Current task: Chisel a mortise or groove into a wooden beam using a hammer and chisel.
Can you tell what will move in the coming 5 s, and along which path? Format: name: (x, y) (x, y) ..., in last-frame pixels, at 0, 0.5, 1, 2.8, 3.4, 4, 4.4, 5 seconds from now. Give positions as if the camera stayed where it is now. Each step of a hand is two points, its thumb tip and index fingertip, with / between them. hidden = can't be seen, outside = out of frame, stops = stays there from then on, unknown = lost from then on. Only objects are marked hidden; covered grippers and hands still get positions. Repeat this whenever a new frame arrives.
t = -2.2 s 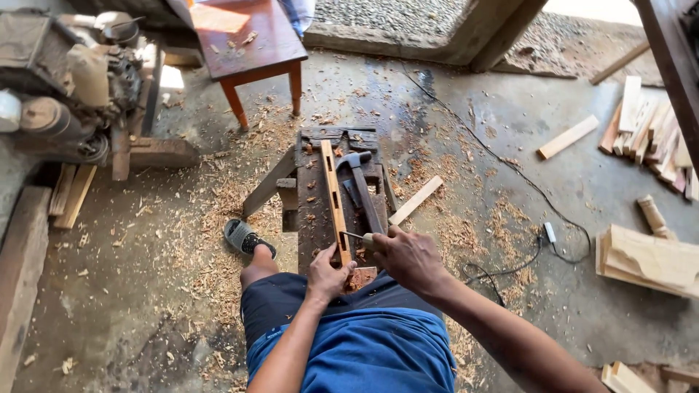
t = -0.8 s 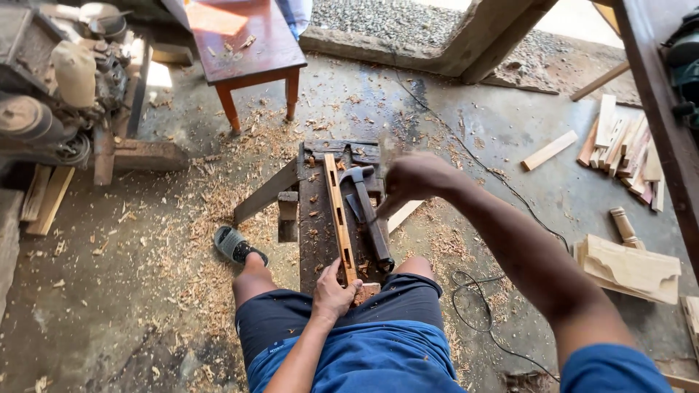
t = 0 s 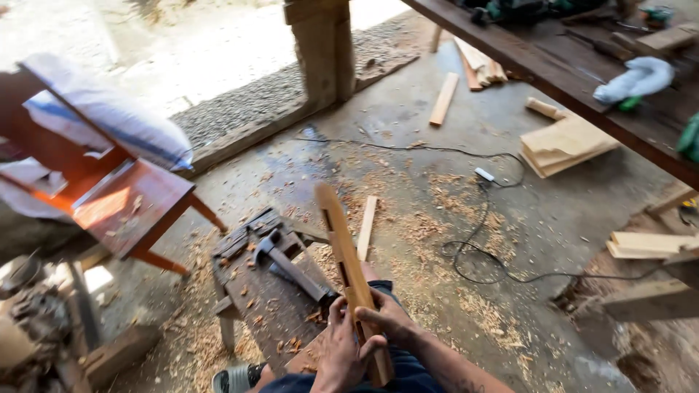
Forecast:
wooden beam with mortise slots: (352, 278) (442, 312) (440, 251) stops
plain pale wooden beam: (366, 228) (366, 228) (366, 228) (385, 198) (362, 219) (294, 250) (309, 287) (276, 330)
claw hammer: (293, 271) (293, 271) (293, 271) (293, 271) (293, 271) (293, 271) (293, 271) (311, 252)
chisel with pale wooden handle: hidden hidden (463, 310) (411, 232) (386, 251) (345, 260) (374, 256) (341, 250)
wide chisel with black wrapped handle: (311, 290) (311, 290) (311, 290) (311, 290) (311, 290) (311, 290) (311, 290) (310, 266)
right hand: (363, 311)/(352, 288) (433, 300)/(432, 317) (442, 304)/(453, 312) (387, 240)/(403, 233) (379, 260)/(383, 254) (346, 302)/(347, 277) (368, 290)/(368, 276) (334, 283)/(348, 262)

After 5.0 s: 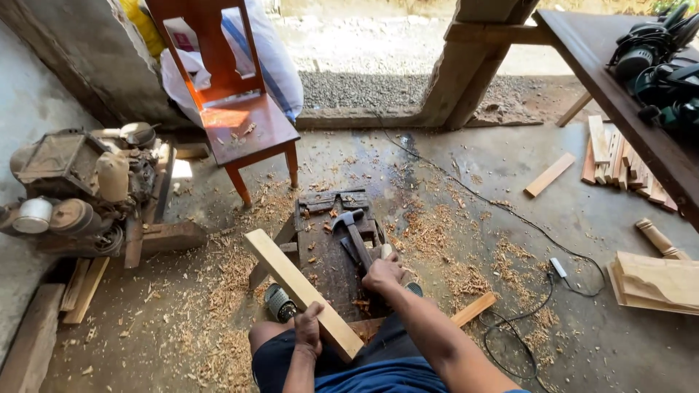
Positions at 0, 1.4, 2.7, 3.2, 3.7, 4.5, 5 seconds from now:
plain pale wooden beam: (304, 295) (459, 343) (465, 354) (460, 361) (457, 367) (369, 271) (352, 264)
claw hammer: (358, 242) (489, 344) (492, 364) (488, 372) (485, 379) (488, 347) (488, 355)
wide chisel with black wrapped handle: (353, 254) (478, 340) (480, 347) (477, 355) (474, 360) (483, 329) (476, 342)
left hand: (320, 300)/(326, 299) (491, 347)/(449, 327) (386, 275)/(381, 258) (367, 242)/(361, 213) (380, 258)/(363, 232) (373, 294)/(357, 270) (362, 283)/(343, 264)
right hand: (366, 281)/(386, 268) (480, 366)/(470, 371) (478, 386)/outside unknown

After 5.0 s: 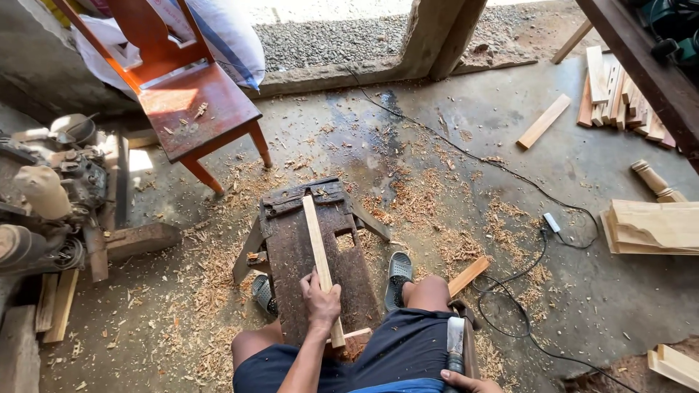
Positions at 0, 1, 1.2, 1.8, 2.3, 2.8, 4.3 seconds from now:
claw hammer: (470, 347) (466, 342) (466, 322) (458, 337) (471, 343) (405, 327) (387, 337)
wide chisel with black wrapped handle: (454, 360) (454, 365) (453, 343) (448, 355) (453, 370) (401, 368) (288, 263)
reddish wooden board: (352, 344) (337, 348) (353, 334) (349, 350) (329, 357) stops
left hand: (335, 288)/(313, 269) (345, 359)/(293, 350) (347, 349)/(308, 339) (360, 368)/(366, 337) outside/(387, 342) outside (360, 369)/(368, 346)
right hand: (446, 372)/(451, 381) (448, 369)/(454, 380) (444, 343)/(450, 357) (441, 356)/(445, 370) (450, 378)/(452, 379) (416, 388)/(408, 373) outside

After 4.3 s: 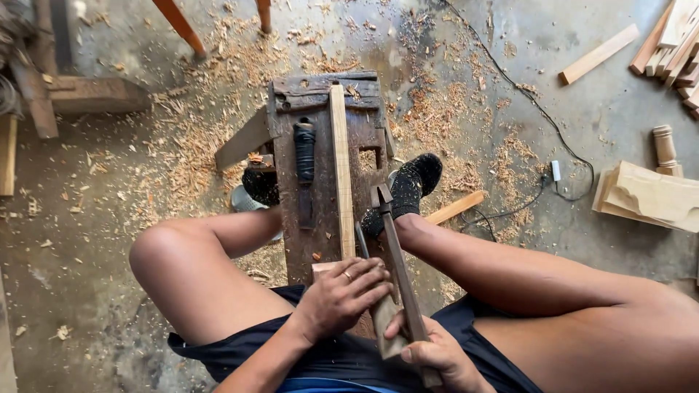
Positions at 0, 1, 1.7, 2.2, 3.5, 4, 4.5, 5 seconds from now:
claw hammer: (402, 273) (468, 252) (450, 252) (443, 250) (387, 224) (441, 238) (442, 255) (429, 250)
chisel with pale wooden handle: (379, 306) (384, 284) (369, 280) (369, 278) hidden (340, 183) (340, 175) (352, 174)
left hand: (369, 297)/(386, 281) (401, 280)/(394, 260) (392, 281)/(378, 271) (388, 281)/(377, 271) (369, 206)/(363, 193) (369, 184)/(367, 179) (371, 177)/(360, 178) (382, 178)/(369, 177)
right hand: (412, 354)/(393, 331) (452, 271)/(449, 255) (432, 275)/(434, 257) (425, 271)/(425, 254) (388, 249)/(403, 234) (429, 273)/(440, 253) (427, 280)/(425, 266) (414, 276)/(415, 262)

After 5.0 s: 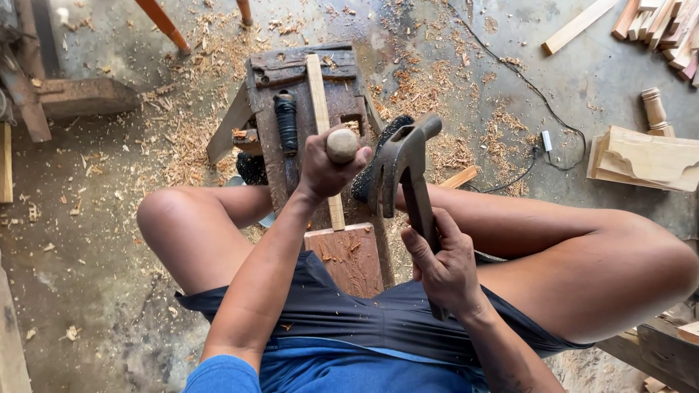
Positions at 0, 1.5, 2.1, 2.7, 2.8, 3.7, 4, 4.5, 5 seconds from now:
claw hammer: (418, 207) (395, 201) (435, 223) (418, 227) (415, 224) (407, 217) (437, 259) (379, 224) (402, 221)
chisel with pale wooden handle: (341, 148) (342, 165) (339, 137) (321, 159) (322, 157) (332, 167) (334, 180) (325, 173) (315, 179)
left hand: (370, 149)/(358, 151) (376, 172)/(366, 160) (367, 167)/(351, 142) (353, 157)/(336, 150) (353, 156)/(336, 150) (360, 165)/(342, 153) (362, 175)/(345, 164) (354, 177)/(341, 168) (345, 176)/(330, 158)
right hand: (405, 232)/(407, 222) (393, 220)/(406, 204) (426, 227)/(419, 232) (407, 235)/(404, 236) (405, 237)/(400, 237) (394, 236)/(397, 224) (394, 242)/(408, 226) (376, 246)/(391, 228) (392, 228)/(392, 232)

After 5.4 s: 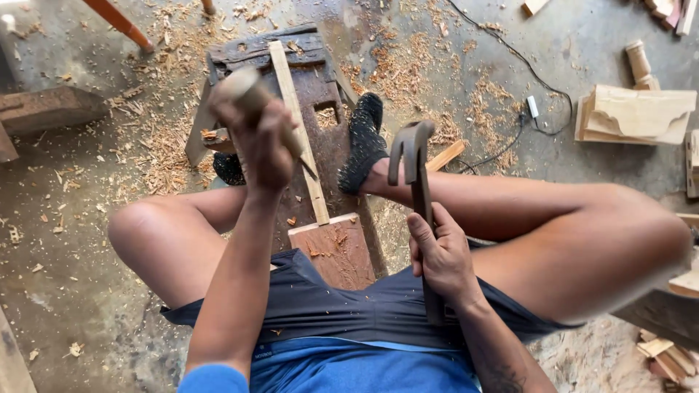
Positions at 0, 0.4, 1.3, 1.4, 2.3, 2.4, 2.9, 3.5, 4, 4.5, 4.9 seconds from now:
claw hammer: (423, 216) (412, 221) (411, 220) (411, 222) (408, 218) (407, 219) (405, 217) (404, 217) (404, 216) (402, 213) (380, 176)
chisel with pale wooden handle: (268, 118) (343, 136) (307, 105) stops
wide chisel with black wrapped handle: (254, 136) (254, 136) (256, 138) (260, 135) (310, 117) (310, 115) (315, 116) (317, 120) (318, 119) (318, 122) (320, 155)
left hand: (272, 107)/(245, 86) (340, 116)/(330, 81) (246, 119)/(250, 109) (270, 119)/(262, 104) (340, 114)/(315, 102) (341, 114)/(317, 103) (343, 117)/(319, 104) (346, 120)/(322, 106) (345, 121)/(321, 105) (346, 124)/(322, 108) (355, 155)/(325, 134)
right hand: (413, 218)/(411, 227) (401, 218)/(396, 227) (401, 215)/(396, 224) (401, 216)/(396, 224) (401, 213)/(396, 224) (400, 213)/(396, 223) (398, 212)/(394, 222) (397, 213)/(393, 223) (396, 214)/(393, 223) (391, 211)/(390, 220) (370, 203)/(378, 191)

